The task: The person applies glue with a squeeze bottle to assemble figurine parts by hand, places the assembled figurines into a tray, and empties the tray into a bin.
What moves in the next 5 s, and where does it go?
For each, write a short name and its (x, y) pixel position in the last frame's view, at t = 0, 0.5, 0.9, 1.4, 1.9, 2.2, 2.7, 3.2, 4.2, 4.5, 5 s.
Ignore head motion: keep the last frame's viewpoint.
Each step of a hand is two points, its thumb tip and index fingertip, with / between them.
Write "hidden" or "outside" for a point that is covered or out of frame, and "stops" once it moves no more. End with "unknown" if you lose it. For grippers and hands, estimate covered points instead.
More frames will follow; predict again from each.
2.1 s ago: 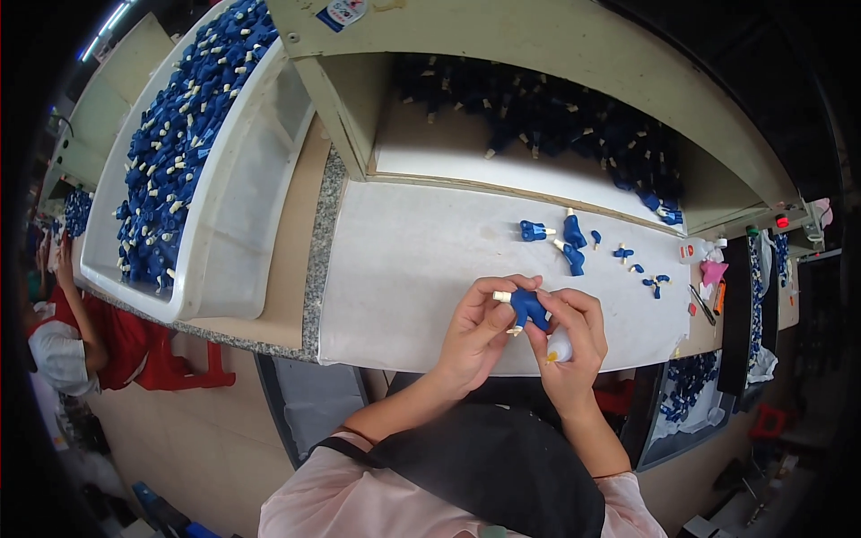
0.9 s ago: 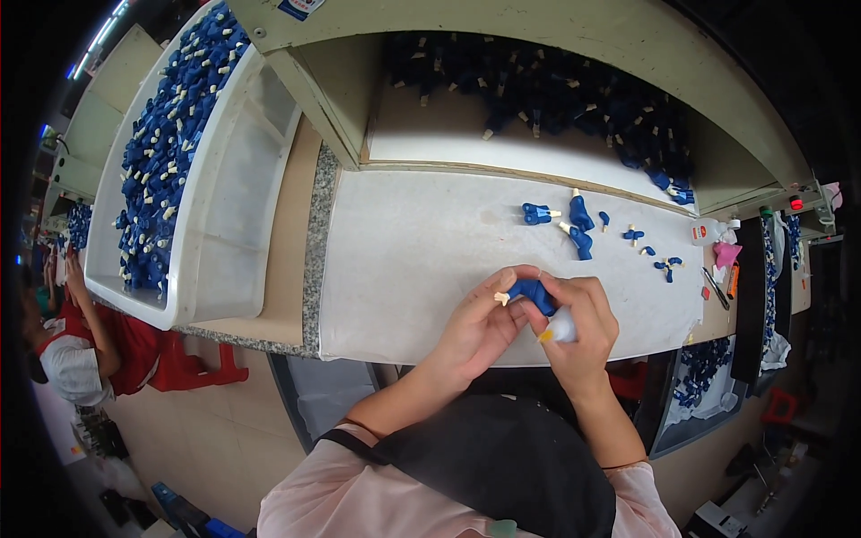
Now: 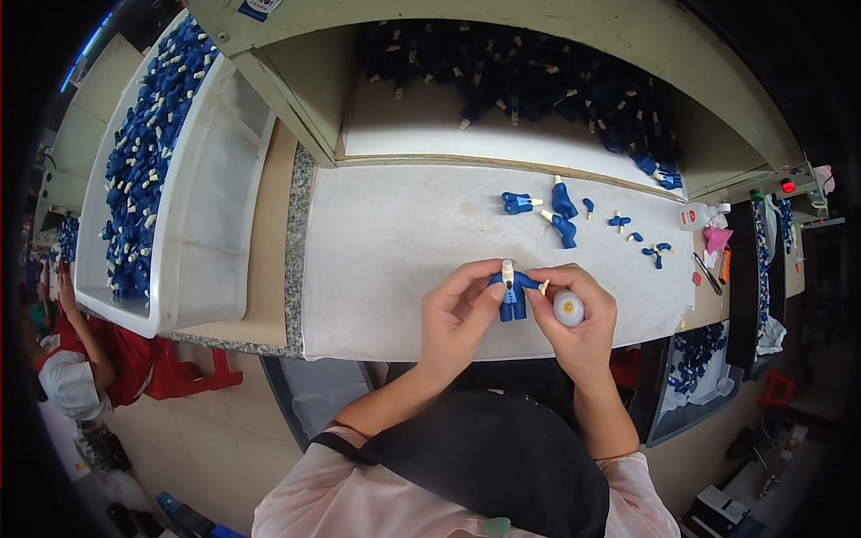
blue figurine body with arms: (513, 291) (515, 279) (516, 281) (496, 278) (505, 276) (505, 283) (504, 286) (510, 288) (514, 279) (517, 274) (515, 266)
glue squeeze bottle with yellow nozzle: (568, 308) (568, 308) (565, 308) (559, 310) (544, 333) (538, 349) (561, 343) (556, 318) (573, 298) (573, 289) (571, 282)
left hand: (501, 290)/(505, 265) (515, 295)/(498, 260) (511, 294)/(501, 266) (470, 264)/(502, 249) (476, 267)/(509, 249) (476, 275)/(509, 252) (466, 274)/(507, 255) (504, 292)/(507, 265) (519, 295)/(514, 261) (524, 302)/(505, 251) (528, 297)/(503, 238)
right hand: (531, 298)/(538, 279) (532, 291)/(540, 279) (529, 292)/(536, 284) (521, 295)/(533, 273) (514, 310)/(523, 291) (509, 317)/(519, 301) (516, 322)/(535, 296) (524, 300)/(537, 281) (536, 286)/(541, 280) (538, 278)/(539, 271) (532, 272)/(535, 258)

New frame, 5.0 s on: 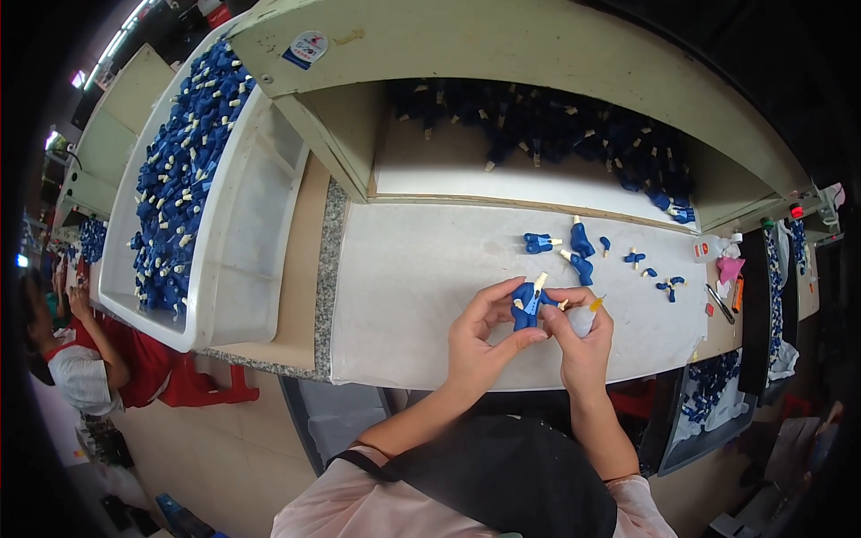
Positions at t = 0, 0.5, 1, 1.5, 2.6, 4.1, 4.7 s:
blue figurine body with arms: (529, 304) (180, 263) (120, 136) (114, 136) (127, 142) (110, 159) (415, 250)
glue squeeze bottle with yellow nozzle: (581, 319) (565, 296) (527, 278) hidden (508, 291) (508, 293) (486, 262)
left hand: (540, 334)/(518, 278) (223, 299)/(161, 228) (108, 135)/(115, 115) (107, 142)/(99, 113) (112, 149)/(122, 127) (112, 142)/(119, 136) (421, 245)/(417, 235)
right hand: (544, 310)/(547, 297) (530, 292)/(532, 273) (492, 281)/(496, 267) (483, 290)/(487, 278) (479, 294)/(479, 283) (477, 296)/(477, 285) (446, 270)/(448, 241)

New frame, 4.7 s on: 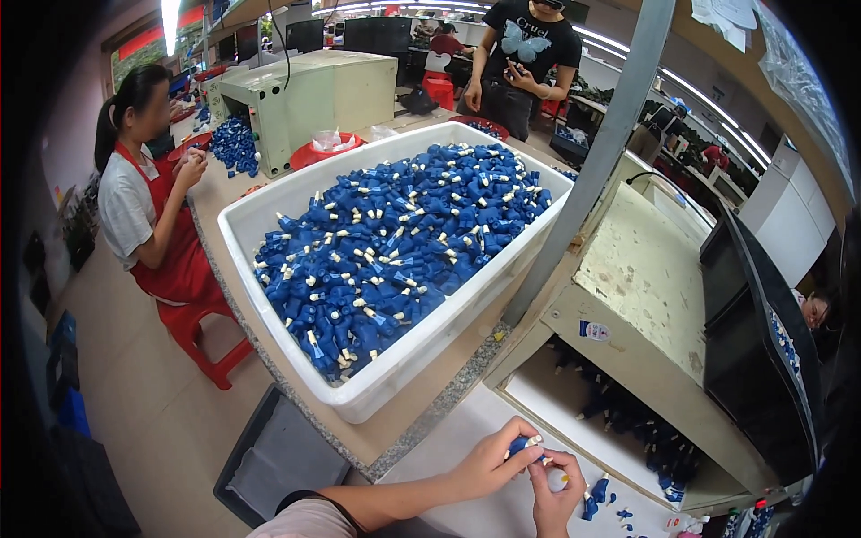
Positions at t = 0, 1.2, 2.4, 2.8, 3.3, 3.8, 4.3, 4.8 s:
blue figurine body with arms: (523, 448) (528, 432) (533, 433) (529, 432) (533, 432) (529, 433) (524, 438) (533, 436)
glue squeeze bottle with yellow nozzle: (557, 479) (554, 465) (570, 463) (578, 466) (577, 466) (568, 469) stops
left hand: (536, 451)/(533, 442) (526, 438)/(532, 416) (531, 450)/(536, 411) (516, 424)/(533, 424) (516, 426)/(534, 426) (528, 459)/(530, 412) (531, 466)/(533, 417) (529, 460)/(535, 419)
right hand: (529, 469)/(544, 454) (532, 448)/(546, 441) (545, 446)/(559, 431) (553, 449)/(567, 433) (550, 449)/(567, 432) (542, 453)/(565, 430) (538, 452)/(555, 431) (542, 450)/(554, 439)

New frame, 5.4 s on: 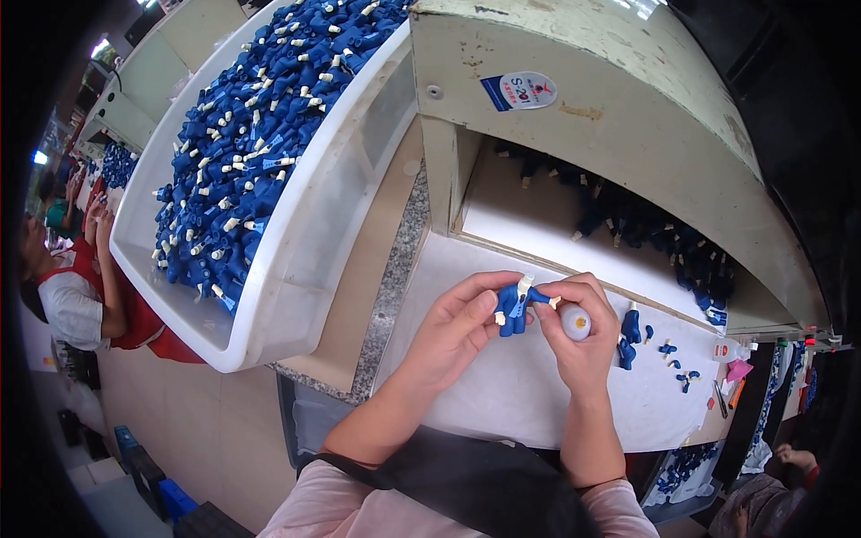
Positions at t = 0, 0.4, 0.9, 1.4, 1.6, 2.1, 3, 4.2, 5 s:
blue figurine body with arms: (515, 305) (514, 309) (522, 299) (525, 303) (523, 303) (502, 297) (513, 285) (531, 350) (447, 295)
glue squeeze bottle with yellow nozzle: (576, 321) (571, 326) (592, 324) (593, 324) (591, 318) (574, 317) (575, 318) (580, 388) (570, 384)
left hand: (484, 292)/(515, 278) (486, 293)/(514, 282) (524, 327)/(517, 275) (526, 329)/(524, 282) (523, 327)/(521, 284) (513, 323)/(496, 270) (510, 311)/(506, 260) (528, 356)/(531, 327) (459, 302)/(477, 270)
right hand: (539, 308)/(546, 291) (534, 314)/(543, 296) (553, 312)/(557, 279) (548, 312)/(550, 298) (548, 309)/(548, 295) (530, 313)/(532, 300) (529, 315)/(536, 302) (566, 385)/(573, 374) (566, 383)/(571, 374)

